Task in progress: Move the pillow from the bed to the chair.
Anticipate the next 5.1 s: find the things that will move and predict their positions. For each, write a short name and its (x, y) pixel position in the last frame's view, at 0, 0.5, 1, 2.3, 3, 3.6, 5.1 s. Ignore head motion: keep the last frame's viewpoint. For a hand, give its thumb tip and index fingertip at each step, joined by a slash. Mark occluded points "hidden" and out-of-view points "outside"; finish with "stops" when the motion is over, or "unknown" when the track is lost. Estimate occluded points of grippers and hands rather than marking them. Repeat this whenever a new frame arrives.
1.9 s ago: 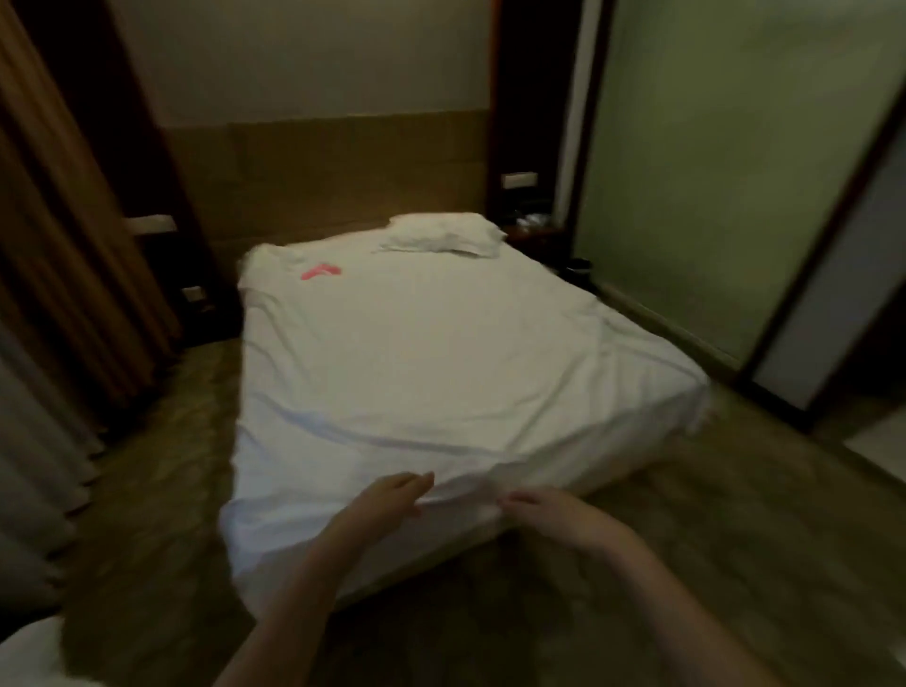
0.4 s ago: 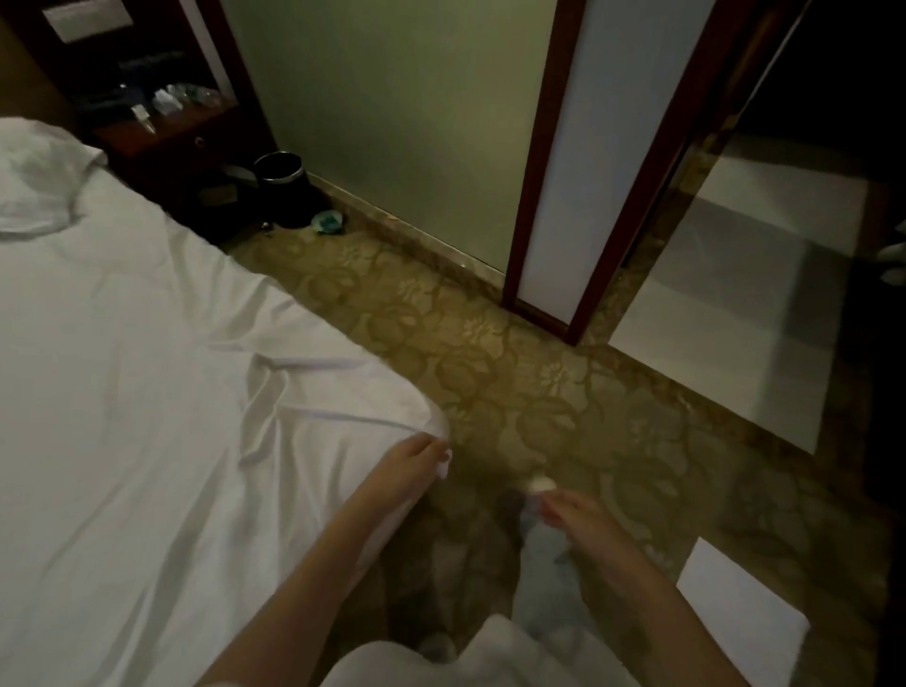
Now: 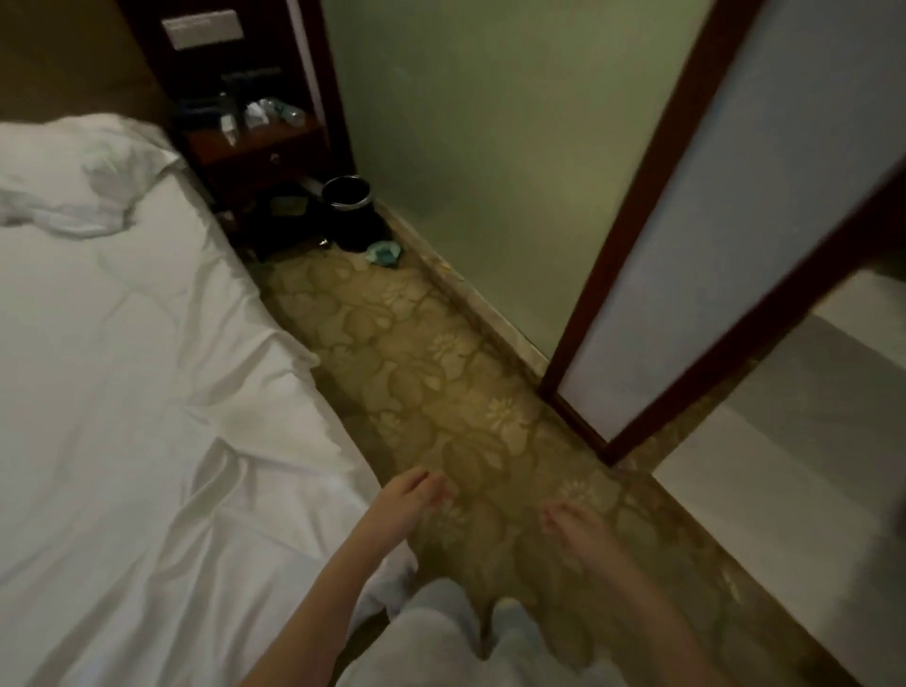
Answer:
white pillow: (74, 173) (74, 173) (74, 173) (74, 173) (47, 191) (43, 197) (201, 180)
left hand: (438, 473)/(453, 487) (362, 308)/(374, 314) (310, 163)/(321, 170) (56, 97)/(67, 96) outside outside (225, 130)/(259, 166)
right hand: (547, 514)/(535, 516) (395, 260)/(389, 263) (378, 192)/(374, 200) (97, 80)/(98, 84) (28, 129)/(68, 144) (36, 141)/(70, 165) (123, 109)/(108, 124)

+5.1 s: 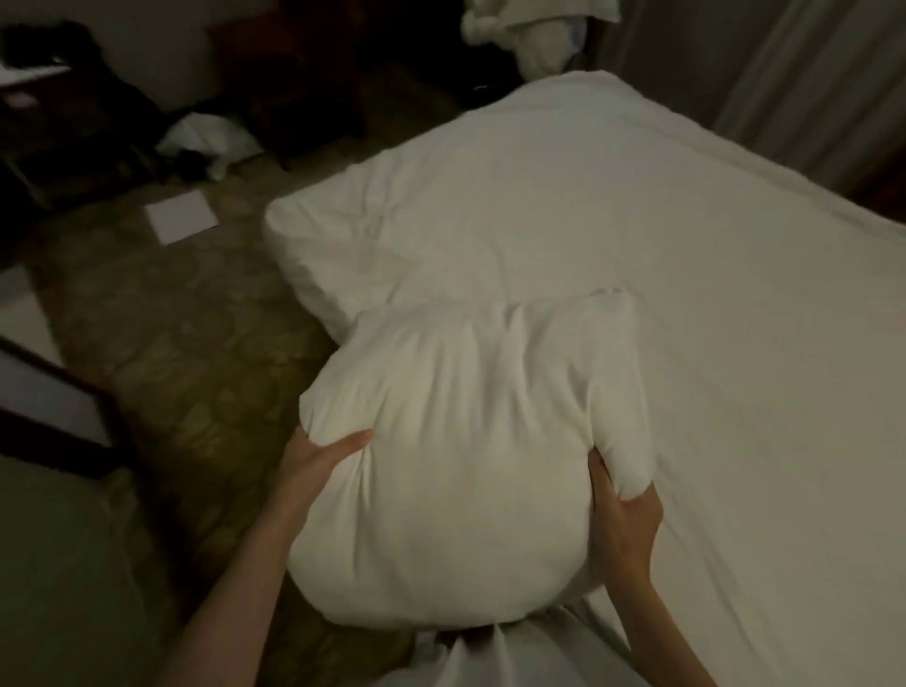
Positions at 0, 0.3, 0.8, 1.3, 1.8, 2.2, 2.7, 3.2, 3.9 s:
white pillow: (474, 453) (391, 319) (330, 229) (214, 72) outside outside outside outside outside
left hand: (377, 425)/(328, 400) (302, 312)/(256, 306) (256, 224)/(223, 237) (151, 45)/(128, 35) outside outside outside outside outside
right hand: (595, 450)/(618, 441) (485, 302)/(502, 302) (416, 222)/(434, 233) (296, 68)/(327, 90) outside outside outside outside outside

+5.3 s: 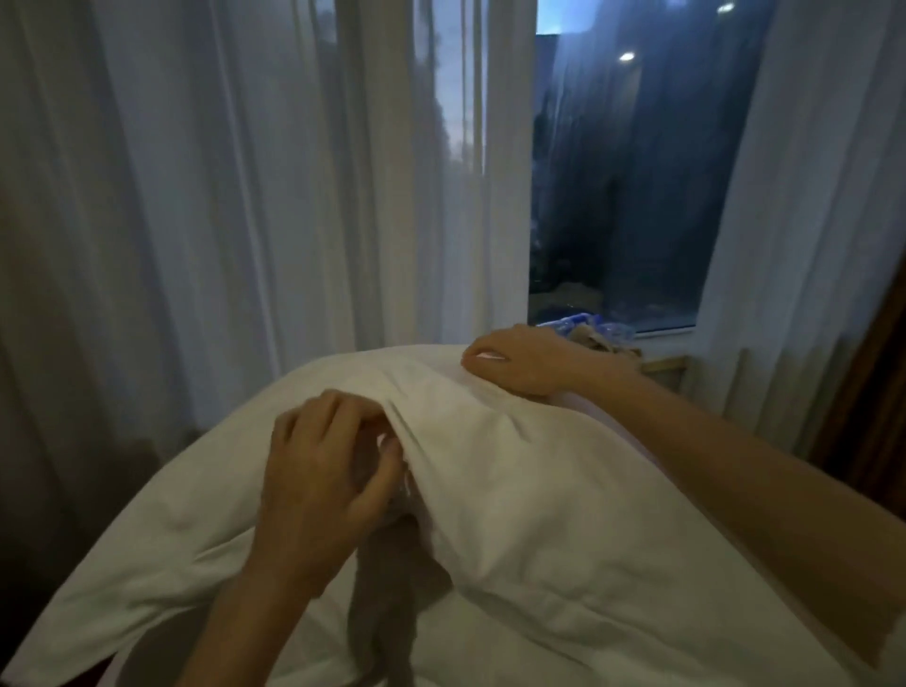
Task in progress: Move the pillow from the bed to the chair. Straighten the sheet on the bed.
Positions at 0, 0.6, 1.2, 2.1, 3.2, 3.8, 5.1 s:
white pillow: (453, 475) (402, 452) (479, 486) (538, 501) hidden hidden hidden
left hand: (406, 437)/(396, 426) (222, 440)/(245, 418) (480, 379)/(474, 357) (581, 399)/(554, 373) outside outside outside
right hand: (464, 355)/(465, 353) (467, 493)/(452, 389) (531, 399)/(533, 366) (702, 466)/(715, 440) unknown

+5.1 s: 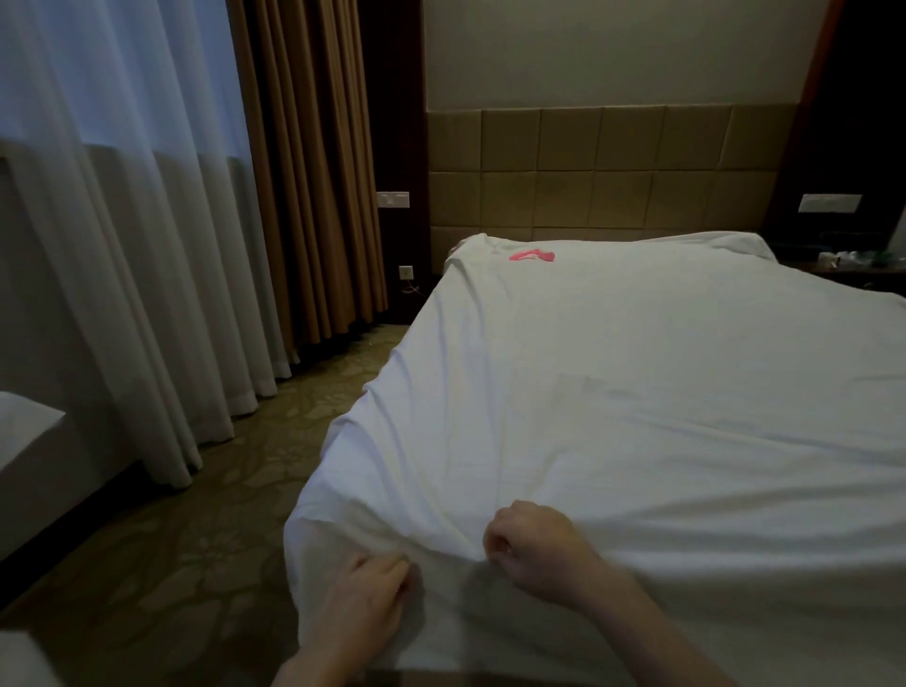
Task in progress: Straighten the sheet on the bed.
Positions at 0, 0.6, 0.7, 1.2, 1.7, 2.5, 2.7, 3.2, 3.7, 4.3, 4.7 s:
white bed sheet: (637, 397) (638, 390) (632, 391) (618, 386) (615, 387) (580, 393) (559, 390) (556, 396) (561, 399) (559, 398) (553, 397)
left hand: (403, 588)/(408, 592) (334, 478)/(334, 483) (329, 477)/(331, 491) (314, 531)/(309, 544) (311, 464)/(296, 473) (297, 493)/(289, 490) (373, 550)/(305, 475) (395, 678)/(402, 619) (376, 659)/(375, 604) (384, 644)/(393, 592) (361, 621)/(372, 603)
right hand: (495, 543)/(489, 553) (487, 551)/(476, 497) (484, 544)/(471, 485) (455, 530)/(460, 503) (458, 564)/(461, 500) (383, 502)/(396, 456) (378, 528)/(381, 453) (383, 531)/(387, 459) outside/(456, 652) (423, 677)/(429, 613) (371, 497)/(373, 476)

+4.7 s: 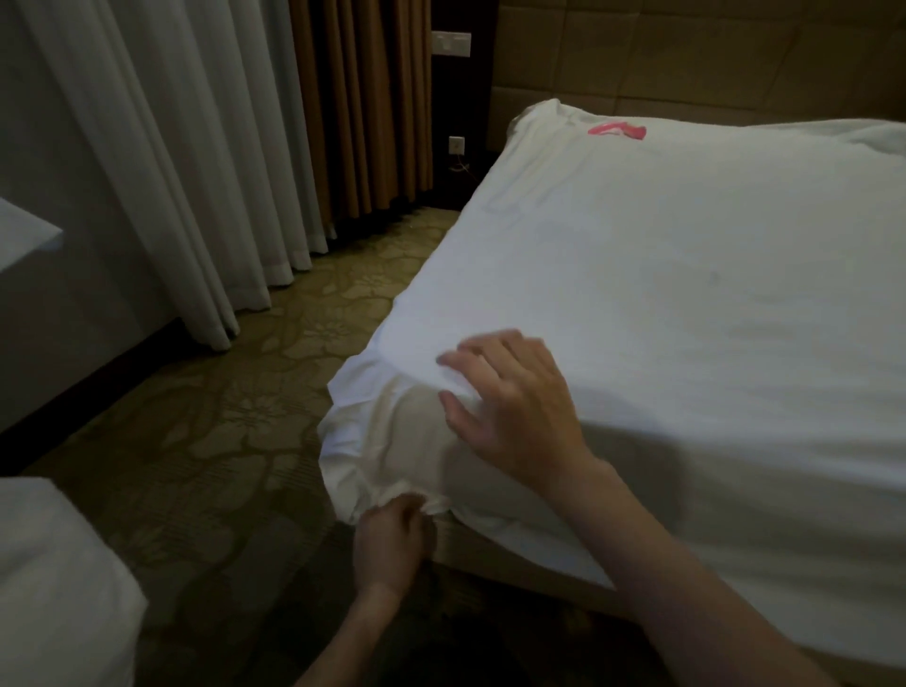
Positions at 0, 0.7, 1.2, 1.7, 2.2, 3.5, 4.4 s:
white bed sheet: (672, 290) (645, 287) (636, 287) (611, 278) (617, 280) (615, 285) (627, 286)
left hand: (411, 506)/(423, 490) (418, 509)/(417, 506) (447, 506)/(435, 482) (333, 442)/(308, 415) (376, 441)/(383, 448) (427, 498)/(406, 472) (393, 483)/(392, 472)
right hand: (447, 383)/(449, 357) (416, 389)/(429, 329) (413, 391)/(430, 328) (414, 391)/(432, 334) stops

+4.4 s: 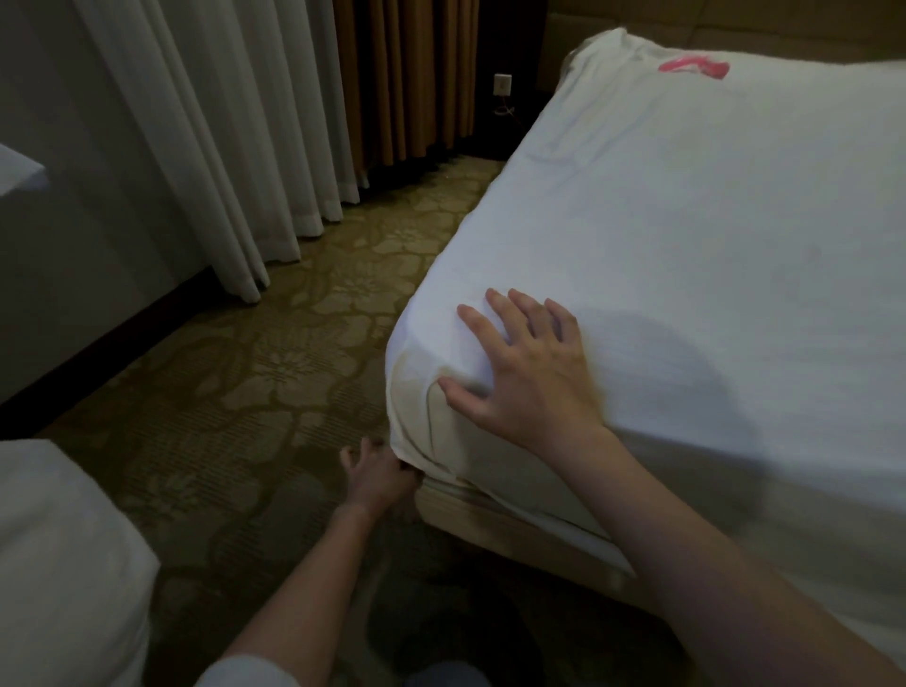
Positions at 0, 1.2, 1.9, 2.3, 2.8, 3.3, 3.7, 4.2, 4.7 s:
white bed sheet: (708, 262) outside outside outside outside outside outside outside outside
left hand: (418, 460)/(417, 447) (810, 527)/(816, 460) outside outside outside outside outside outside outside
right hand: (447, 378)/(473, 314) outside outside outside outside outside outside outside outside

